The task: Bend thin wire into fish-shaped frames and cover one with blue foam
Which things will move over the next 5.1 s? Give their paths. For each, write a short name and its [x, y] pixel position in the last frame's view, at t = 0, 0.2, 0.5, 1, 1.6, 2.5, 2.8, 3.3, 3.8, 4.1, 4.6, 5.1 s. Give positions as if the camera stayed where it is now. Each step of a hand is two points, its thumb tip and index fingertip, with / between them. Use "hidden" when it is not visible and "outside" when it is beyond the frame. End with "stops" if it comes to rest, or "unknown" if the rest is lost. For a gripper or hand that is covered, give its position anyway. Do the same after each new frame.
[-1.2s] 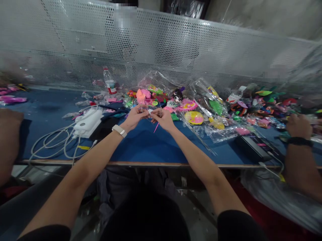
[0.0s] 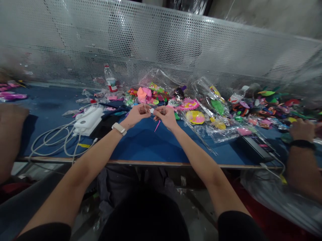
thin wire fish-shaped frame: [150, 108] [150, 108] [150, 108] [150, 108] [149, 107] [149, 108] [149, 109] [150, 109] [151, 107] [151, 107] [149, 114] [148, 115]
left hand: [152, 116]/[150, 109] [152, 115]/[150, 109] [151, 116]/[150, 108] [153, 116]/[150, 109] [152, 114]/[148, 106] [153, 115]/[149, 103] [152, 116]/[150, 105] [150, 117]/[151, 107] [152, 116]/[151, 106] [152, 116]/[151, 105] [147, 103]/[146, 103] [146, 101]/[144, 104]
right hand: [153, 110]/[155, 111] [153, 110]/[155, 111] [153, 110]/[155, 111] [153, 110]/[155, 111] [152, 111]/[153, 112] [151, 111]/[153, 113] [151, 113]/[152, 114] [150, 112]/[152, 114] [152, 110]/[153, 112] [153, 111]/[154, 111] [149, 117]/[151, 118] [149, 118]/[152, 118]

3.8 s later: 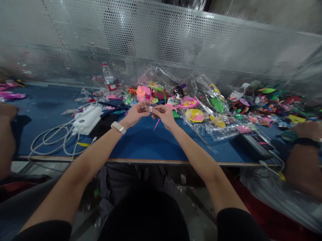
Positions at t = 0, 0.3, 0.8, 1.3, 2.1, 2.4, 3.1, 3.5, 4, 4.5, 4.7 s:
thin wire fish-shaped frame: [149, 106] [149, 105] [148, 113] [147, 113] [146, 113] [145, 113] [148, 112] [147, 115] [153, 124] stops
left hand: [150, 115]/[150, 104] [150, 115]/[150, 103] [145, 102]/[145, 101] [144, 100]/[142, 103] [142, 98]/[140, 103] [140, 101]/[139, 103] [110, 82]/[115, 92] [145, 100]/[146, 108] [152, 109]/[149, 118] stops
right hand: [151, 109]/[152, 110] [151, 109]/[153, 110] [148, 116]/[150, 116] [148, 116]/[150, 117] [148, 114]/[149, 116] [149, 116]/[150, 118] [150, 114]/[152, 116] [148, 116]/[149, 118] [185, 130]/[185, 131] [182, 135]/[185, 138] [181, 129]/[181, 131]

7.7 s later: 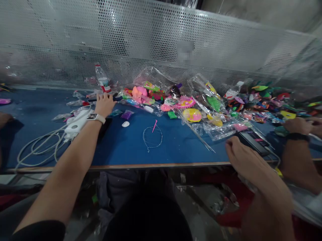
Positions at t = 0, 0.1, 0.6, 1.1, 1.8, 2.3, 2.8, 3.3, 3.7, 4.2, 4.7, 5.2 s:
dark blue-handled pliers: [112, 98] [112, 90] [114, 86] [121, 94] [144, 110] [146, 113] [148, 112] [148, 111] [148, 115] [148, 116] [148, 118] [131, 109]
straight thin wire pieces: hidden [213, 135] [146, 111] [143, 108] [153, 111] [153, 112] [153, 112] [154, 110] [158, 103] [159, 107] [158, 110] [167, 104]
left hand: [117, 102]/[112, 95] [117, 96]/[109, 87] [117, 91]/[113, 82] [126, 97]/[121, 92] [145, 114]/[142, 108] [148, 117]/[145, 114] [148, 117]/[143, 115] [149, 117]/[143, 113] [151, 119]/[145, 116] [149, 119]/[147, 117] [151, 123]/[149, 118] [137, 115]/[135, 106]

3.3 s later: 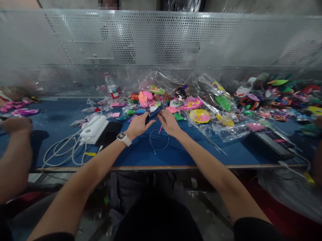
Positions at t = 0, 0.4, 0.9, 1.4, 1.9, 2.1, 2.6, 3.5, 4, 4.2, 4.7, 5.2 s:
dark blue-handled pliers: [153, 114] [153, 118] [153, 119] [153, 121] [138, 113] [123, 112] [116, 113] [115, 112] stops
straight thin wire pieces: [159, 113] [163, 106] [165, 109] [164, 113] [171, 106] [165, 109] [162, 110] [159, 113] [155, 115] [154, 115] [156, 113] [152, 116]
left hand: [155, 119]/[149, 116] [156, 122]/[151, 119] [155, 122]/[153, 120] [157, 126]/[155, 121] [143, 118]/[142, 110] [127, 114]/[129, 108] [126, 113]/[124, 111] [120, 111]/[124, 107] [152, 118]/[156, 116] [151, 117]/[154, 116] [152, 117]/[151, 119] [150, 115]/[151, 116]
right hand: [157, 115]/[155, 118] [162, 113]/[159, 104] [161, 114]/[159, 117] [161, 115]/[158, 115] [172, 109]/[168, 107] [167, 110]/[163, 109] [163, 112]/[160, 112] [160, 113]/[158, 114] [154, 118]/[152, 119] [155, 117]/[152, 118] [161, 114]/[157, 114] [153, 118]/[150, 119]

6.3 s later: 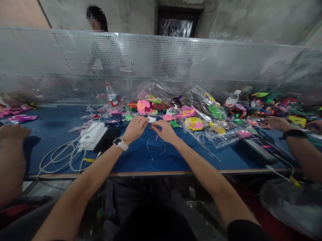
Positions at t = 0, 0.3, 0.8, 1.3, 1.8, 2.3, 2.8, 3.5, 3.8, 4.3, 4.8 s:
thin wire fish-shaped frame: [156, 146] [156, 146] [156, 146] [156, 146] [156, 146] [156, 146] [156, 146] [155, 146] [155, 145] [148, 142] [148, 141]
pink plastic stick: [157, 137] [157, 137] [157, 137] [157, 137] [157, 137] [157, 137] [157, 137] [157, 137] [157, 137] [157, 137] [165, 137]
straight thin wire pieces: [150, 123] [150, 123] [152, 123] [153, 123] [147, 120] [144, 126] [155, 131] [158, 124] [159, 124] hidden hidden
left hand: [148, 123]/[149, 122] [148, 122]/[149, 121] [146, 121]/[147, 120] [147, 122]/[148, 122] [140, 120]/[141, 120] [140, 115]/[139, 116] [150, 132]/[150, 132] [151, 137]/[152, 137] [152, 137]/[152, 137] [151, 130]/[150, 131] [150, 130]/[152, 131]
right hand: [151, 126]/[149, 127] [151, 125]/[148, 126] [157, 125]/[154, 127] [159, 129]/[157, 129] [153, 124]/[150, 121] [143, 125]/[143, 127] [153, 125]/[153, 126] [156, 128]/[155, 126] [157, 126]/[156, 124] [161, 120]/[157, 121] [163, 127]/[160, 131]

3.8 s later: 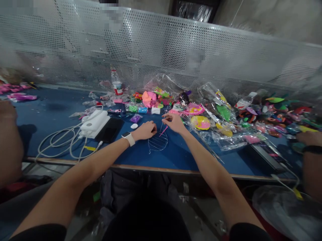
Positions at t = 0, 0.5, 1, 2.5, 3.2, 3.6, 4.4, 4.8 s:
thin wire fish-shaped frame: [158, 141] [152, 136] [152, 135] [150, 127] [151, 128] [153, 127] [156, 124] [155, 125]
pink plastic stick: [164, 131] [164, 131] [170, 134] stops
left hand: [155, 132]/[155, 132] [155, 124]/[155, 125] [155, 124]/[157, 125] [154, 116]/[155, 118] [154, 116]/[155, 118] [156, 116]/[155, 116] stops
right hand: [162, 120]/[161, 118] [167, 115]/[163, 115] [167, 122]/[164, 126] [164, 111]/[167, 110] [158, 115]/[162, 115] [156, 117]/[161, 113] [157, 118]/[162, 111] [157, 118]/[163, 109]

